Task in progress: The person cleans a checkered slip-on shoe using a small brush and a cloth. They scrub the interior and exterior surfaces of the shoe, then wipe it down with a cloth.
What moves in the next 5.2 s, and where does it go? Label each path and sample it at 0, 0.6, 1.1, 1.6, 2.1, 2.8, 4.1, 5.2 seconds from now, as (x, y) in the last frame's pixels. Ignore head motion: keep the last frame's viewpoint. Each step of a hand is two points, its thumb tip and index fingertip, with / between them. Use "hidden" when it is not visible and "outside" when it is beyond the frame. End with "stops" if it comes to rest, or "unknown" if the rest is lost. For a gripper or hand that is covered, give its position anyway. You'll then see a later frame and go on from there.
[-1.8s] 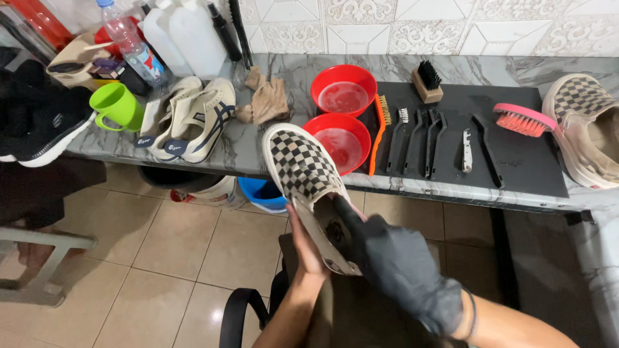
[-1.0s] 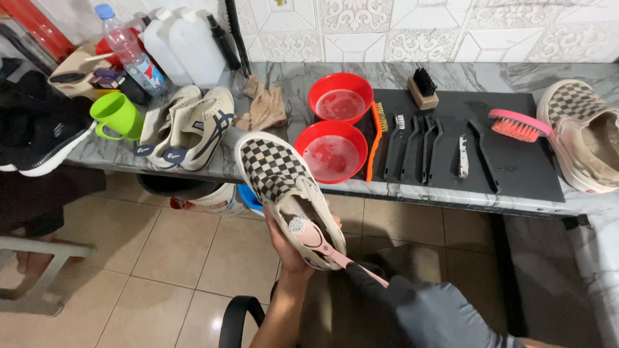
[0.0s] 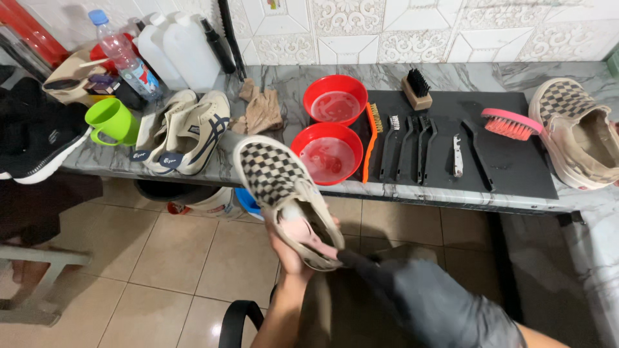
checkered slip-on shoe: (285, 198) (318, 198) (290, 198) (308, 198) (270, 194) (283, 199) (301, 198) (296, 204)
long-handled pink brush: (326, 249) (335, 240) (342, 233) (347, 210) (377, 165) (363, 106) (338, 210) (336, 243)
left hand: (270, 216)/(322, 205) (298, 222)/(329, 197) (274, 219)/(297, 196) (282, 221)/(307, 196) (250, 219)/(266, 190) (262, 221)/(279, 200) (280, 223)/(306, 197) (276, 218)/(322, 219)
right hand: (369, 279)/(337, 245) (372, 245)/(353, 208) (379, 265)/(348, 232) (375, 257)/(351, 221) (412, 187)/(400, 171) (382, 116)/(380, 110) (382, 250)/(345, 215) (388, 267)/(345, 236)

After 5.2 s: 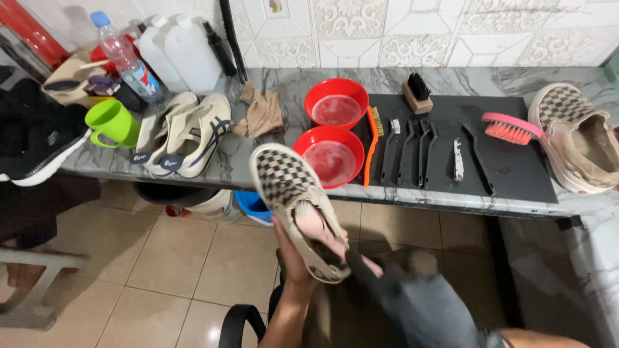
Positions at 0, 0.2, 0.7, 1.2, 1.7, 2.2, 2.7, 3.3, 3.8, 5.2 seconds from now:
checkered slip-on shoe: (298, 207) (317, 206) (292, 203) (311, 203) (305, 202) (310, 201) (315, 202) (322, 202) (297, 202) (309, 206)
long-handled pink brush: (338, 246) (335, 247) (330, 250) (329, 226) (331, 243) (344, 220) (327, 226) (336, 230) (343, 233) (335, 241)
left hand: (278, 221)/(324, 223) (292, 226)/(323, 200) (274, 221)/(328, 223) (283, 220)/(301, 196) (284, 218)/(317, 219) (286, 224)/(309, 192) (288, 220)/(306, 195) (293, 221)/(318, 197) (279, 220)/(298, 200) (288, 220)/(316, 199)
right hand: (390, 272)/(347, 240) (360, 251)/(361, 235) (384, 279)/(339, 241) (371, 269)/(344, 234) (378, 279)/(340, 244) (363, 241)/(342, 232) (367, 267)/(341, 241) (375, 257)/(372, 244) (386, 266)/(346, 232) (383, 279)/(340, 235)

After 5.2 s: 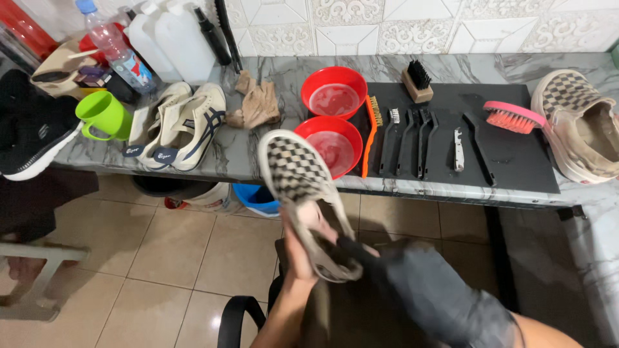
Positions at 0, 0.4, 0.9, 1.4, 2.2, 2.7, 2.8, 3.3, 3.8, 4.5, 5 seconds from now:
checkered slip-on shoe: (306, 200) (293, 197) (294, 197) (297, 195) (277, 207) (266, 222) (263, 225) (270, 205) (318, 193) (316, 191) (307, 192)
long-handled pink brush: (332, 236) (341, 245) (477, 129) (459, 124) (458, 137) stops
tan cloth: (257, 102) (257, 102) (257, 102) (257, 102) (257, 102) (257, 102) (257, 102) (314, 100) (348, 215) (336, 208) (327, 202)
left hand: (284, 215)/(312, 193) (270, 214)/(290, 191) (267, 215)/(311, 193) (273, 213)/(304, 189) (260, 226)/(290, 202) (246, 242)/(287, 215) (243, 244)/(279, 219) (250, 225)/(286, 198) (300, 221)/(323, 196) (300, 221)/(321, 193) (289, 216)/(313, 189)
right hand: (381, 273)/(337, 229) (399, 288)/(370, 264) (486, 163)/(490, 158) (473, 151)/(476, 141) outside (264, 137)/(264, 135) (259, 134)/(261, 134) (344, 107)/(338, 94) (355, 262)/(328, 229) (352, 244)/(342, 221) (348, 265)/(324, 232)

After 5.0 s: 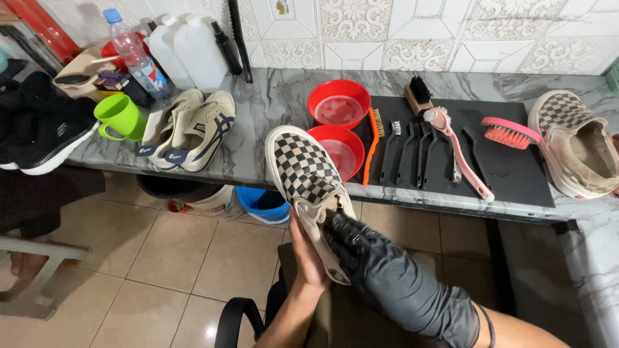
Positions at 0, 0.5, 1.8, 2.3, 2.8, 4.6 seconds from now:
checkered slip-on shoe: (311, 195) (320, 194) (334, 197) (314, 200) (318, 202) (243, 225)
tan cloth: (330, 206) hidden hidden (326, 204) (471, 239) (289, 140)
left hand: (294, 216)/(318, 193) (299, 211)/(331, 190) (312, 216)/(345, 196) (290, 204)/(322, 189) (297, 213)/(339, 200) (239, 255)/(263, 214)
right hand: (348, 264)/(326, 232) (340, 238)/(334, 231) (339, 209)/(320, 181) (360, 221)/(350, 200) (547, 149)/(537, 280) (302, 157)/(291, 129)

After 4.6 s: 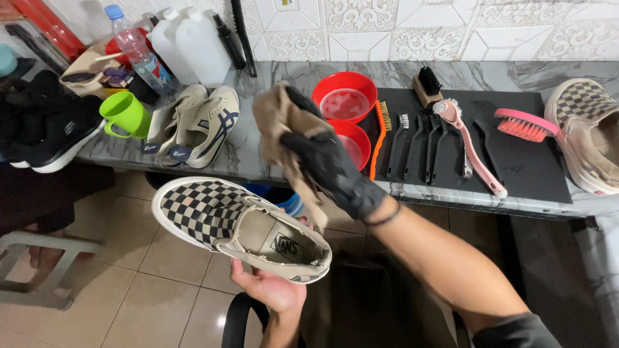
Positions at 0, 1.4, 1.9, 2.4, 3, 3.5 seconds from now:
checkered slip-on shoe: (242, 228) (322, 225) (323, 226) (333, 233) (336, 228) (325, 225)
long-handled pink brush: (468, 147) (404, 132) (475, 188) (395, 209) (412, 169) (401, 175)
tan cloth: (288, 140) (266, 152) stops
left hand: (238, 259)/(261, 216) (298, 230)/(340, 218) (297, 227)/(350, 228) (309, 228)/(358, 235) (310, 223)/(362, 227) (299, 223)/(359, 233)
right hand: (298, 159)/(288, 130) (388, 147)/(390, 154) (462, 195)/(476, 192) (373, 214)/(378, 217) (366, 193)/(361, 200) (358, 196)/(354, 205)

